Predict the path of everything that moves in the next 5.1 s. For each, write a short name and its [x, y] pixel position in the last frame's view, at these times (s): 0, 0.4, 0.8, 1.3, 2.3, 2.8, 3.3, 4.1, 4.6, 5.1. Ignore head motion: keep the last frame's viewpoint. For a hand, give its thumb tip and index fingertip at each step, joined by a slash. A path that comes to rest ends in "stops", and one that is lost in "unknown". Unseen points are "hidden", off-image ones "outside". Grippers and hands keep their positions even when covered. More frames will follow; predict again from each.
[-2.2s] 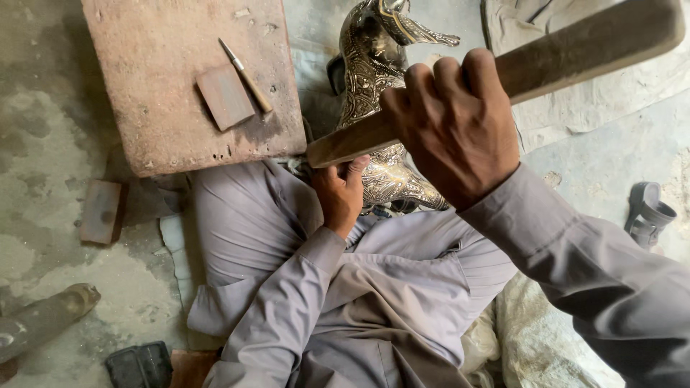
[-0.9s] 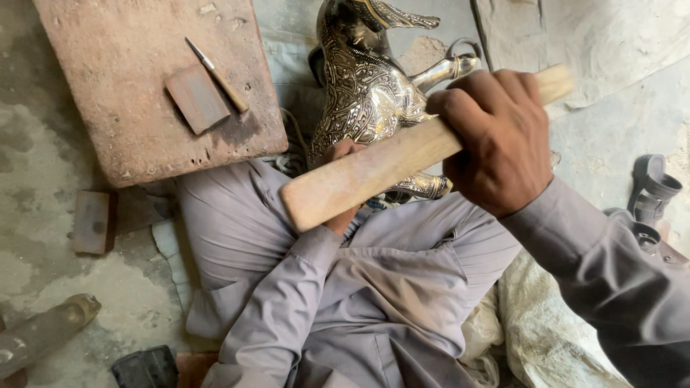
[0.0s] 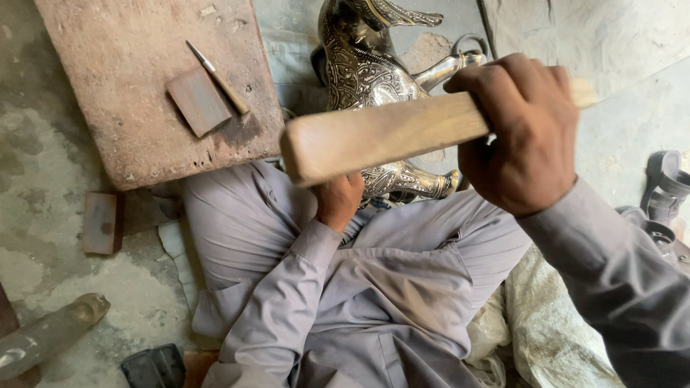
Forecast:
long wooden mallet stick: [442, 121] [515, 100] [530, 126] [536, 236] [495, 186] [495, 186] [654, 75] [472, 1] [466, 5] [453, 3]
short engraving chisel: hidden [352, 153] [317, 147] [315, 196] [311, 191] [338, 96] [356, 81] [363, 78] [362, 80] hidden
left hand: [361, 151]/[356, 132] [371, 141]/[361, 135] [342, 146]/[330, 144] [332, 198]/[317, 179] [331, 193]/[314, 178] [360, 105]/[339, 79] [374, 85]/[358, 74] [379, 81]/[366, 71] [376, 84]/[367, 71] [376, 86]/[367, 75]
right hand: [476, 114]/[462, 88] [460, 95]/[462, 89] [536, 123]/[529, 117] [516, 235]/[531, 233] [559, 160]/[556, 158] [510, 210]/[524, 215] [608, 154]/[678, 104] [516, 42]/outside [502, 41]/outside [484, 38]/[478, 1]

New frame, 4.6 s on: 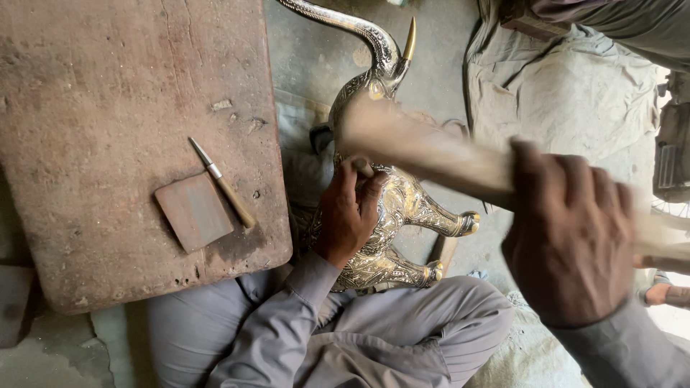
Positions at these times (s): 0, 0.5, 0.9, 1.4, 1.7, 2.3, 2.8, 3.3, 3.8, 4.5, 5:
long wooden mallet stick: [512, 183] [504, 184] [497, 186] [488, 181] [491, 174] [575, 286] hidden hidden hidden hidden hidden
short engraving chisel: [363, 168] hidden hidden hidden hidden [312, 341] hidden hidden hidden hidden hidden
pointed chisel with wooden handle: [222, 183] [222, 183] [222, 183] [222, 183] [222, 183] [222, 183] [222, 183] [232, 181] [278, 189] [310, 278] [294, 267]
rectangular sharpening stone: [194, 211] [194, 211] [194, 211] [194, 211] [194, 211] [194, 211] [194, 211] [194, 211] [180, 208] [143, 222] [143, 222]
left hand: [378, 177]/[368, 159] [377, 178]/[367, 162] [380, 178]/[369, 162] [376, 178]/[366, 165] [372, 176]/[364, 164] [322, 327]/[322, 327] [136, 331]/[124, 321] [230, 215]/[186, 166] [203, 174]/[179, 147] outside outside
right hand: [519, 191]/[512, 155] [506, 190]/[506, 156] [503, 174]/[509, 142] [500, 171]/[507, 147] [495, 174]/[507, 150] [543, 297]/[573, 287] [500, 316]/[506, 320] [273, 199]/[254, 148] [300, 167]/[324, 164] [333, 267]/[327, 248] [208, 374]/[204, 332]

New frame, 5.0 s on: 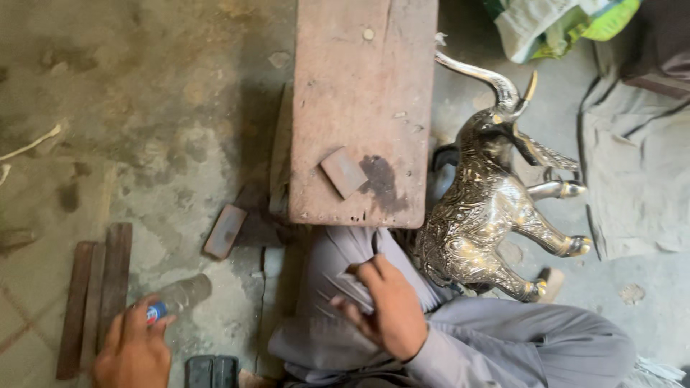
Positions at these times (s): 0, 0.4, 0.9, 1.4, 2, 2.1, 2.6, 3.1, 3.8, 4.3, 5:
pointed chisel with wooden handle: [431, 218] [426, 201] [419, 178] [393, 174] [366, 170] [362, 175] [432, 179] [419, 174] [441, 169] [428, 223] [424, 224]
rectangular sharpening stone: [344, 172] [344, 172] [344, 172] [344, 172] [344, 170] [347, 172] [388, 189] [387, 190] [391, 196] [399, 196] [410, 196]
plastic bottle with blue cap: [180, 297] [312, 250] [391, 173] [399, 186] [176, 275] [138, 292] [151, 324] [154, 324] [154, 324] hidden hidden
left hand: [165, 322]/[152, 304] [264, 246]/[251, 222] [292, 148]/[302, 161] [309, 156]/[309, 158] [113, 335]/[139, 305] [100, 338]/[109, 307] [146, 320]/[128, 311] [288, 249]/[269, 228] [391, 235]/[377, 181] [412, 201]/[422, 173] [403, 197]/[418, 204]
right hand: [342, 301]/[347, 267] [341, 285]/[349, 224] [419, 212]/[412, 153] [421, 223]/[425, 166] [329, 196]/[369, 152] [337, 192]/[370, 160] [400, 198]/[432, 177] [387, 194]/[425, 174] [402, 201]/[447, 180] [434, 266]/[437, 239] [429, 261]/[428, 239]

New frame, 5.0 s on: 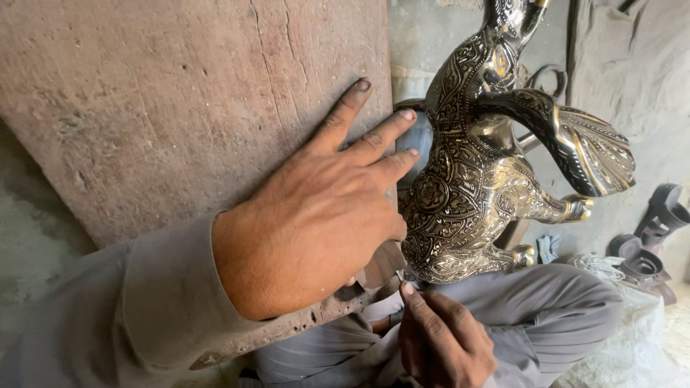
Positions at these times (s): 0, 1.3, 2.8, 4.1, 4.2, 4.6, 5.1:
pointed chisel with wooden handle: [408, 288] [408, 246] [413, 241] [425, 266] [425, 261] [422, 255] [421, 234]
rectangular sharpening stone: [382, 262] [385, 259] [390, 258] [396, 255] [395, 260] [393, 264] [395, 255]
left hand: [367, 242]/[390, 241] [380, 239]/[409, 207] [381, 243]/[419, 204] [388, 237]/[417, 200] [384, 244]/[421, 200] [391, 233]/[415, 202] [388, 235]/[420, 199]
right hand: [412, 295]/[410, 281] [419, 267]/[409, 254] [427, 261]/[417, 251] [438, 273]/[429, 258] [438, 268]/[429, 255] [436, 266]/[424, 252] [435, 255]/[425, 239]

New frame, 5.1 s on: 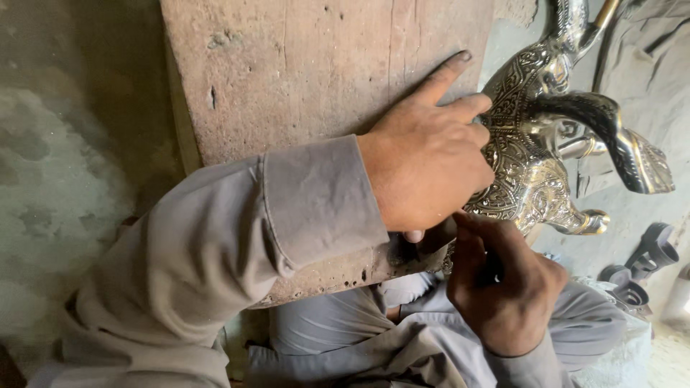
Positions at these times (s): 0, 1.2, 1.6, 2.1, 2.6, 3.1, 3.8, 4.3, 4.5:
pointed chisel with wooden handle: [459, 219] [450, 213] [451, 211] [455, 247] [454, 240] [449, 210] [455, 255] [454, 254] [450, 224]
left hand: [427, 218]/[461, 187] [413, 220]/[456, 185] [411, 221]/[456, 184] [431, 212]/[463, 185] [429, 216]/[463, 187] [412, 225]/[452, 187] [450, 188]/[451, 189] [449, 194]/[455, 191] [420, 220]/[456, 187]
right hand: [470, 241]/[464, 224] [463, 240]/[458, 226] [460, 240]/[455, 226] [469, 252]/[465, 238] [464, 249]/[461, 233] [461, 235]/[459, 214] [459, 276]/[467, 255] [460, 255]/[464, 240] [456, 244]/[458, 229]

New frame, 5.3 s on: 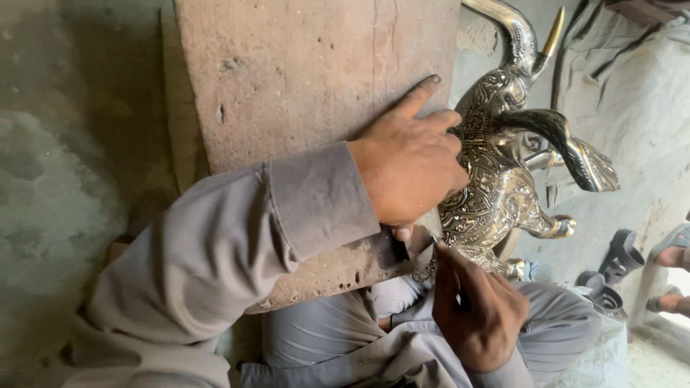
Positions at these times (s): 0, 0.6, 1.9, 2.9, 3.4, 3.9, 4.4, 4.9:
pointed chisel with wooden handle: [439, 245] [433, 216] [423, 232] [430, 247] [433, 260] [434, 264] [434, 258] [432, 238]
rectangular sharpening stone: [418, 240] [414, 231] [405, 227] [409, 229] [410, 229] [416, 235] [415, 239] [412, 240]
left hand: [415, 212]/[447, 189] [407, 217]/[440, 189] [382, 233]/[424, 195] [384, 232]/[425, 195] [396, 206]/[422, 193] [399, 203]/[418, 196] [397, 225]/[427, 196] [404, 222]/[432, 193]
right hand: [444, 245]/[442, 230] [438, 242]/[437, 226] [422, 251]/[422, 229] [429, 259]/[429, 234] [433, 280]/[440, 253] [435, 280]/[442, 255] [441, 275]/[442, 256] [438, 242]/[443, 235]

